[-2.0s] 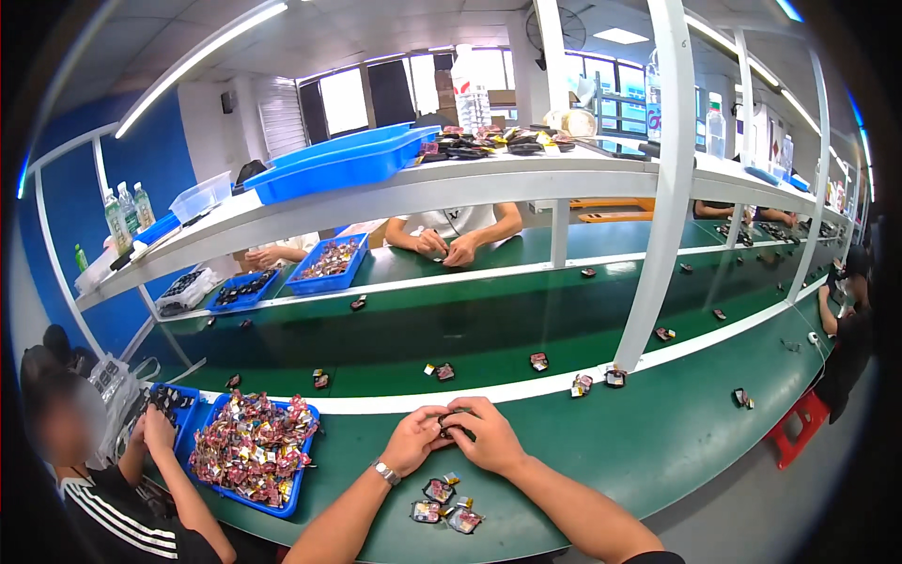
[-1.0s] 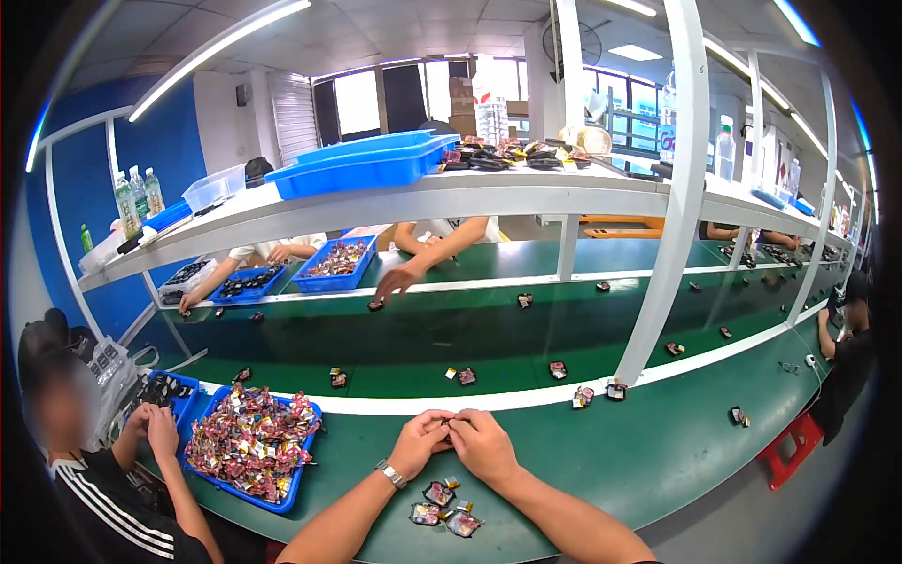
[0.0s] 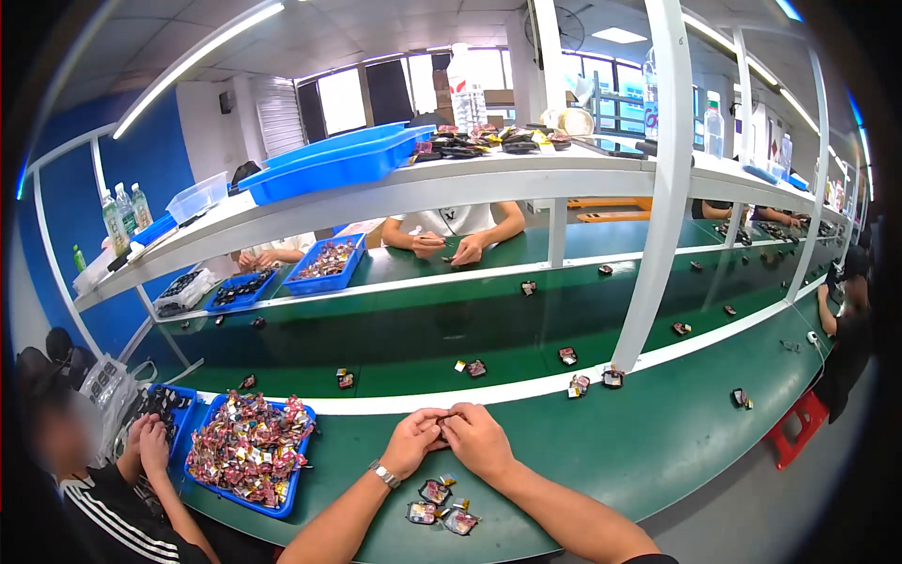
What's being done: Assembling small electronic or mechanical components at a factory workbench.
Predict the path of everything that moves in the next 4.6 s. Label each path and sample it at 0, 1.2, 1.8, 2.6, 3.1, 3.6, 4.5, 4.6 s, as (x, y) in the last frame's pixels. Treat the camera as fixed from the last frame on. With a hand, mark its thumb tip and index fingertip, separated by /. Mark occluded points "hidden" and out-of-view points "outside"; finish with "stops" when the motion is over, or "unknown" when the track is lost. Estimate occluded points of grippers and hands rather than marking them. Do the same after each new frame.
black casing with red circuit board: (443, 426) hidden (589, 342) stops
black casing with red circuit board: (475, 368) (472, 368) (385, 447) (405, 434) (418, 434) (426, 432) (437, 425) (439, 425)
right hand: (448, 428)/(449, 422) (494, 360)/(512, 341) (450, 443)/(445, 397) (451, 437)/(443, 422) (447, 436)/(446, 430) (446, 440)/(445, 432) (441, 435)/(437, 428) (441, 435)/(437, 427)

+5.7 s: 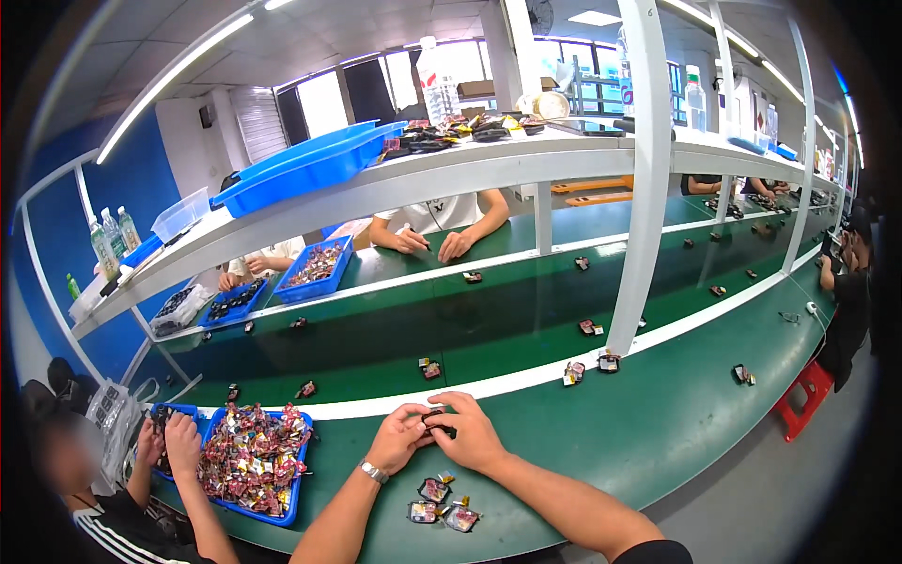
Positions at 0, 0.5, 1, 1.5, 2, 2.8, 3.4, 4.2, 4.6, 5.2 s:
black casing with red circuit board: (435, 420) (410, 419) (392, 426) (393, 428) (397, 426) (463, 355) (486, 360) stops
black casing with red circuit board: (430, 369) (430, 369) (430, 369) (430, 369) (430, 369) (430, 369) (463, 375) (378, 439) (383, 440) (395, 438)
left hand: (424, 425)/(425, 411) (424, 420)/(427, 406) (428, 420)/(435, 406) (432, 419)/(437, 409) (434, 418)/(436, 412) (431, 412)/(436, 405) (424, 402)/(429, 394) (432, 415)/(447, 406) (440, 423)/(446, 404) (441, 426)/(447, 409)
right hand: (436, 430)/(431, 422) (436, 429)/(431, 417) (439, 424)/(436, 415) (441, 421)/(440, 412) (442, 418)/(443, 408) (521, 333)/(529, 329) (497, 356)/(504, 340) (442, 430)/(440, 412) (448, 421)/(447, 408) (457, 435)/(450, 425)

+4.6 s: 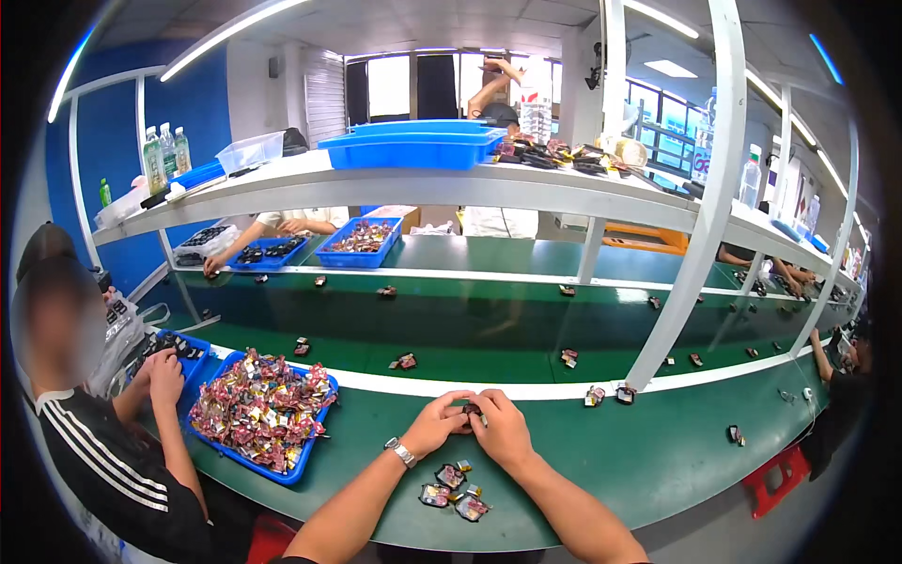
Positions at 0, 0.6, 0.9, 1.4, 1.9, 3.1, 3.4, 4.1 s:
right hand: (473, 415)/(476, 402) (478, 430)/(475, 419) (477, 429)/(476, 421) (474, 429)/(473, 424) (469, 426)/(468, 420) (469, 422)/(468, 412) stops

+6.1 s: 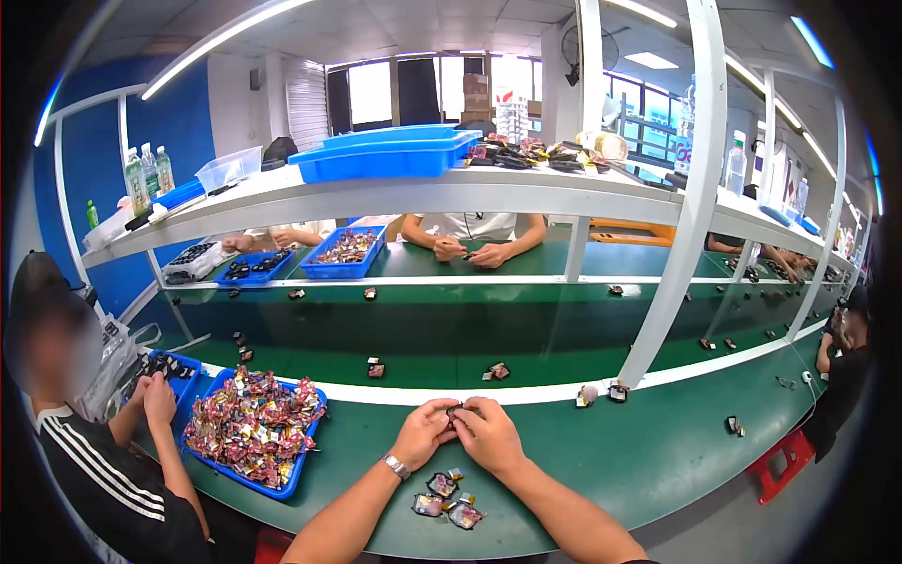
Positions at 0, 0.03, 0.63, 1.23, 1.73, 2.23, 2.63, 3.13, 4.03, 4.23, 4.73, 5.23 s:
black casing with red circuit board: (455, 415) (455, 415) (441, 417) (446, 419) (447, 412) (555, 375) stops
black casing with red circuit board: (499, 371) (499, 371) (499, 371) (499, 371) (499, 371) (523, 366) (527, 372) (418, 441) (426, 427) (427, 426) (444, 428) (448, 426)
right hand: (458, 423)/(458, 413) (459, 422)/(458, 412) (457, 420)/(458, 414) (463, 417)/(463, 406) (462, 417)/(465, 407) (529, 366)/(533, 354) (530, 379)/(542, 358) (464, 436)/(453, 404) (464, 429)/(462, 422) (465, 425)/(463, 419) (461, 432)/(459, 426) (456, 428)/(453, 421)

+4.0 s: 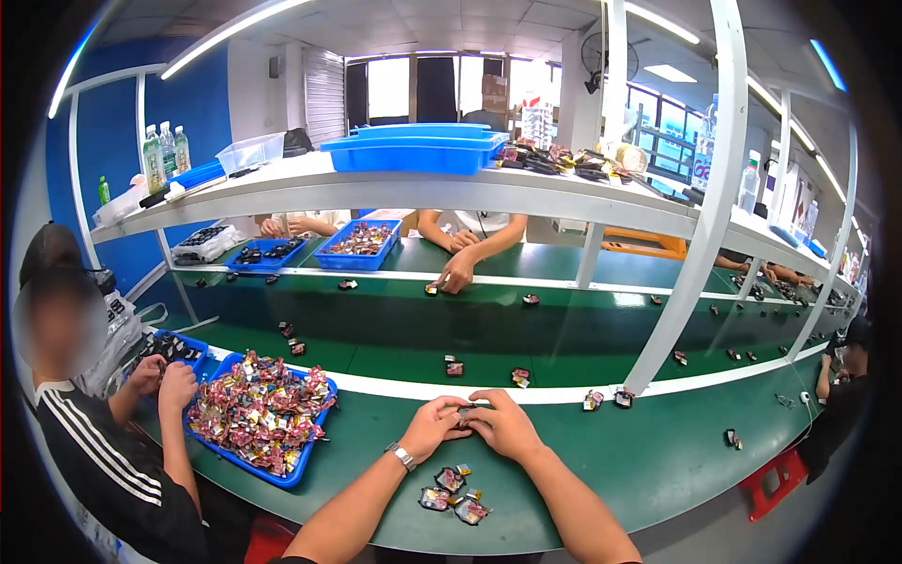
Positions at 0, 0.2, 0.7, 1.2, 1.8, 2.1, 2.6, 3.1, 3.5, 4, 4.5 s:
black casing with red circuit board: (467, 415) (469, 414) (483, 415) (486, 413) (484, 411) (476, 410) (497, 405) (487, 410) (479, 409) stops

